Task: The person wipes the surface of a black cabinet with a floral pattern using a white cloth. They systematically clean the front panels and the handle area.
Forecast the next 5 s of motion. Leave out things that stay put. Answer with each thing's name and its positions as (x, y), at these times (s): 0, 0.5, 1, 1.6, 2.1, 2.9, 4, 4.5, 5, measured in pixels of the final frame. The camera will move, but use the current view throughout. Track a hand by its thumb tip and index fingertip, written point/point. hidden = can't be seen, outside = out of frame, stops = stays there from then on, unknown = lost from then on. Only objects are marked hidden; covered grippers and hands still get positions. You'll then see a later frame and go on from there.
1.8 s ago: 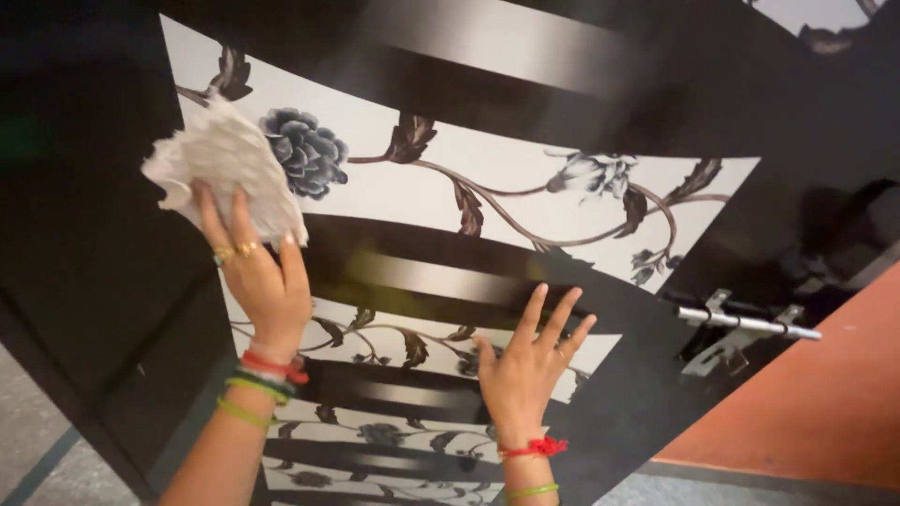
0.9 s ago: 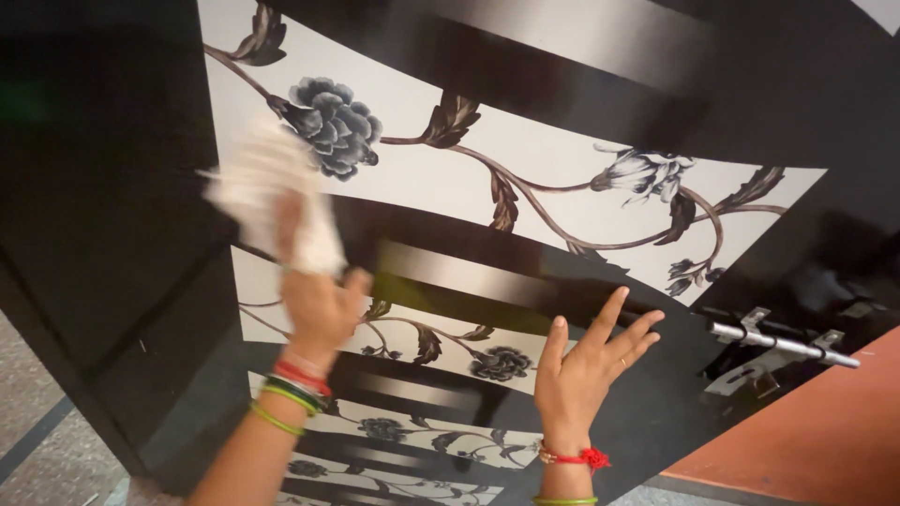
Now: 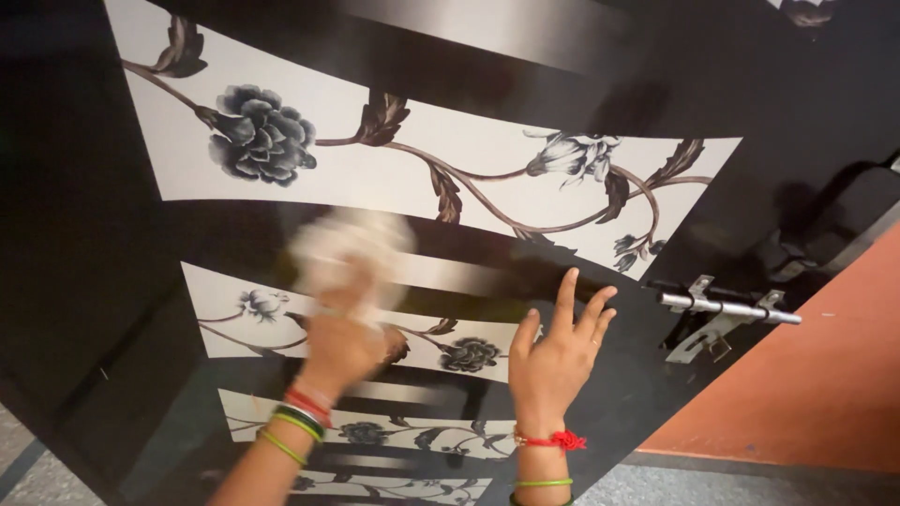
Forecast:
white cloth: (352, 260) (194, 239) (468, 372) (281, 176) (448, 315) (493, 364) (494, 115) (415, 355) (401, 88)
left hand: (393, 335)/(371, 282) (266, 265)/(215, 239) (443, 389)/(457, 360) (335, 190)/(300, 131) (455, 343)/(458, 307) (479, 376)/(516, 365) (498, 164)/(520, 106) (394, 371)/(430, 360) (428, 122)/(402, 53)
right hand: (533, 313)/(571, 272) (544, 317)/(576, 274) (549, 321)/(584, 278) (576, 329)/(646, 308) (608, 338)/(648, 311) (617, 348)/(654, 310) (583, 312)/(644, 306) (543, 317)/(638, 307) (544, 313)/(639, 304)

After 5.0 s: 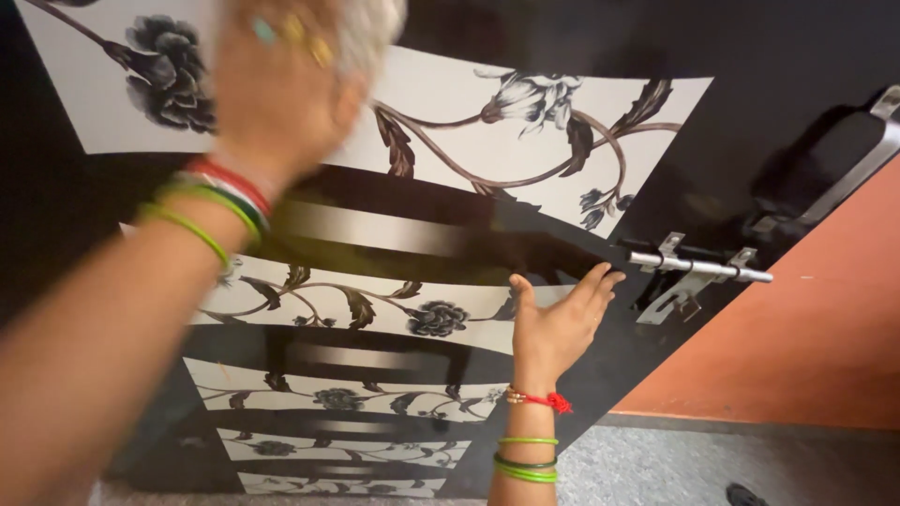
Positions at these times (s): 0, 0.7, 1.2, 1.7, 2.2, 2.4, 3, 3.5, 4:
white cloth: (330, 31) (228, 52) (290, 323) (261, 291) (232, 258) (267, 66) (368, 319) (592, 204) (504, 192)
left hand: (365, 71)/outside (262, 90)/(223, 17) (275, 327)/(315, 311) unknown
right hand: (511, 278)/(607, 265) (507, 280)/(600, 266) (487, 295)/(600, 268) (487, 292)/(601, 265) (490, 290)/(603, 265) (489, 291)/(604, 264) (492, 292)/(606, 270) (578, 290)/(607, 266) (588, 290)/(613, 270)

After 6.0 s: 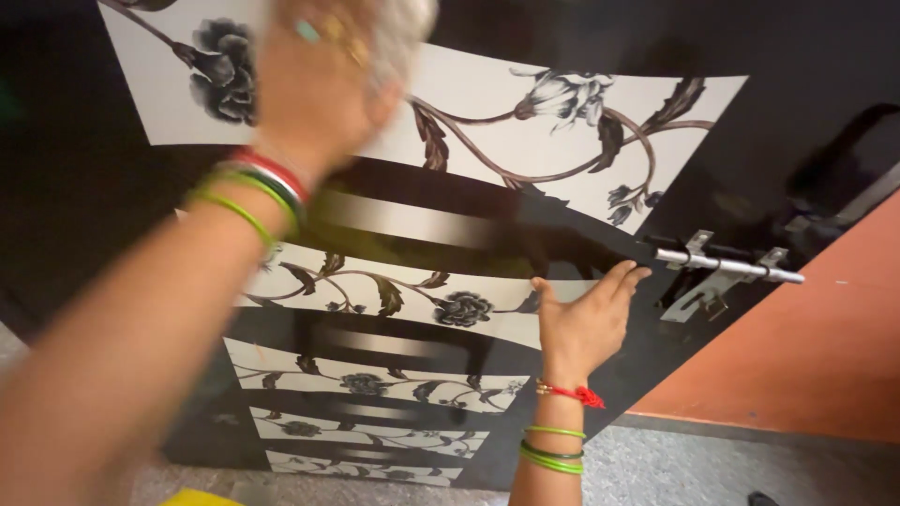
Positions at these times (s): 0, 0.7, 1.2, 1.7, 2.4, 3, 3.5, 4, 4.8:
white cloth: (366, 42) (211, 55) (260, 297) (254, 236) (244, 125) (353, 301) (504, 124) (459, 187) (393, 228)
left hand: (393, 86)/(352, 12) (236, 108)/(218, 61) (248, 308)/(283, 287) unknown

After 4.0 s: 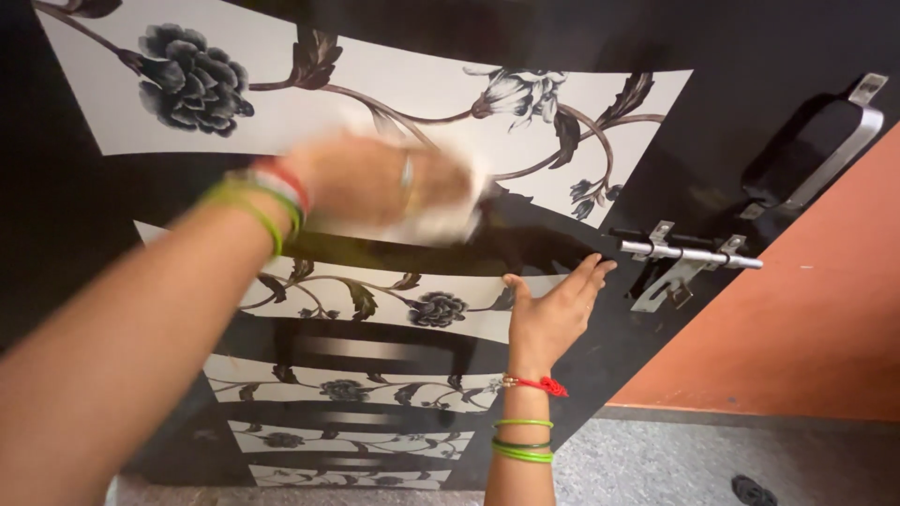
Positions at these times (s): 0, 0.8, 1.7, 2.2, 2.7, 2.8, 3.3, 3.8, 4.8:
white cloth: (422, 186) (362, 230) (445, 169) (364, 279) (518, 76) (432, 173) (572, 92) (440, 315) (355, 328)
left hand: (404, 201)/(459, 191) (330, 256)/(393, 259) (385, 200)/(396, 134) (355, 162)/(365, 95) (358, 166)/(368, 97) (359, 168)/(369, 98) (359, 166)/(368, 98) (361, 164)/(373, 100) (354, 167)/(365, 102)
right hand: (506, 277)/(598, 255) (508, 277)/(599, 254) (424, 178)/(469, 138) (354, 305)/(333, 286) (488, 123)/(487, 26) (414, 203)/(413, 140) (537, 137)/(558, 50) (425, 330)/(406, 297) (360, 315)/(317, 313)

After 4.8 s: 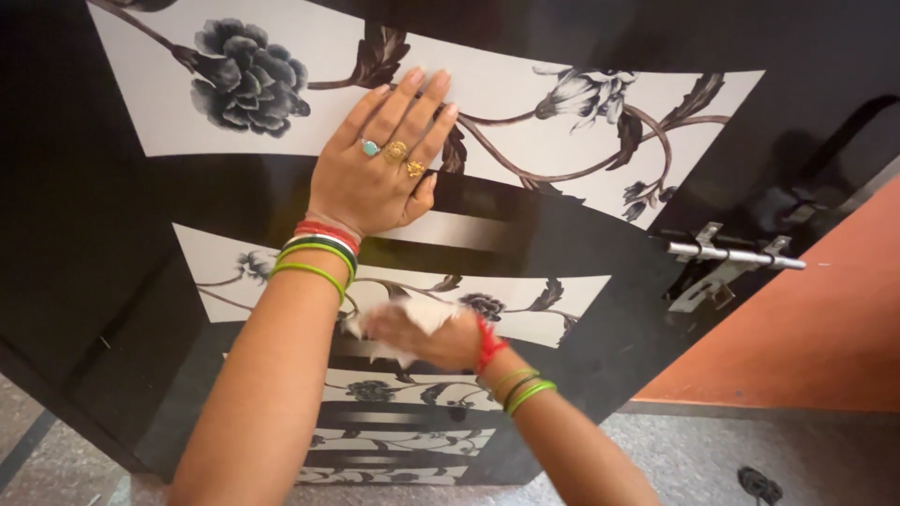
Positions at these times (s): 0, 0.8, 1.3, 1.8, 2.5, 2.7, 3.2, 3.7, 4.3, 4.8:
white cloth: (405, 326) (421, 346) (706, 129) (504, 276) (399, 336) (479, 225) (449, 240) (670, 54) (534, 87) (434, 289)
right hand: (409, 313)/(368, 310) (427, 345)/(385, 336) (633, 145)/(715, 83) (491, 271)/(480, 220) (408, 347)/(364, 336) (447, 243)/(434, 198) (419, 263)/(404, 212) (594, 55)/outside (493, 151)/(504, 65) (434, 303)/(386, 279)

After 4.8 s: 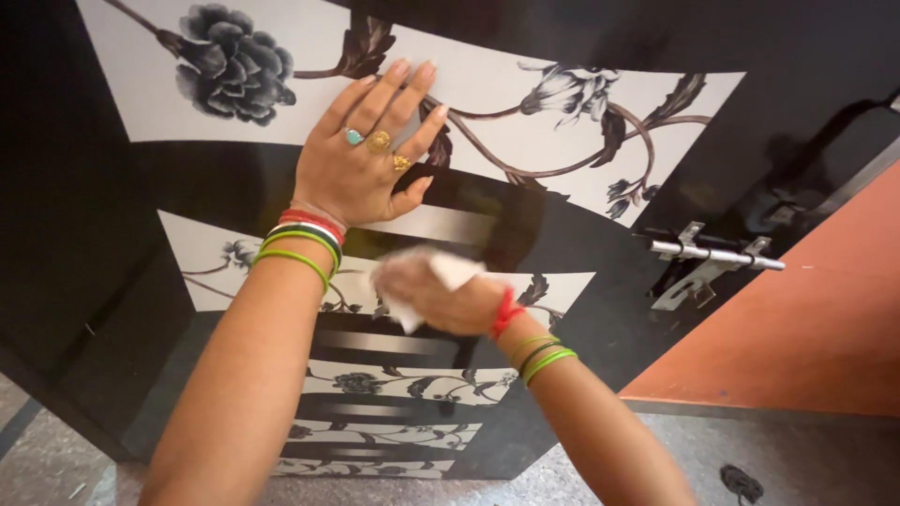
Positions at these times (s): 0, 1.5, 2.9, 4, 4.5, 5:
white cloth: (422, 284) (574, 216) (518, 223) (432, 197) (238, 8) (269, 138)
left hand: (430, 169)/(441, 105) (432, 167)/(438, 111) (430, 167)/(444, 109) (417, 230)/(436, 168) (301, 52)/outside (279, 177)/(275, 142)
right hand: (421, 297)/(373, 273) (531, 235)/(558, 187) (497, 231)/(499, 190) (478, 278)/(507, 225) (503, 266)/(616, 224) (504, 269)/(613, 226)

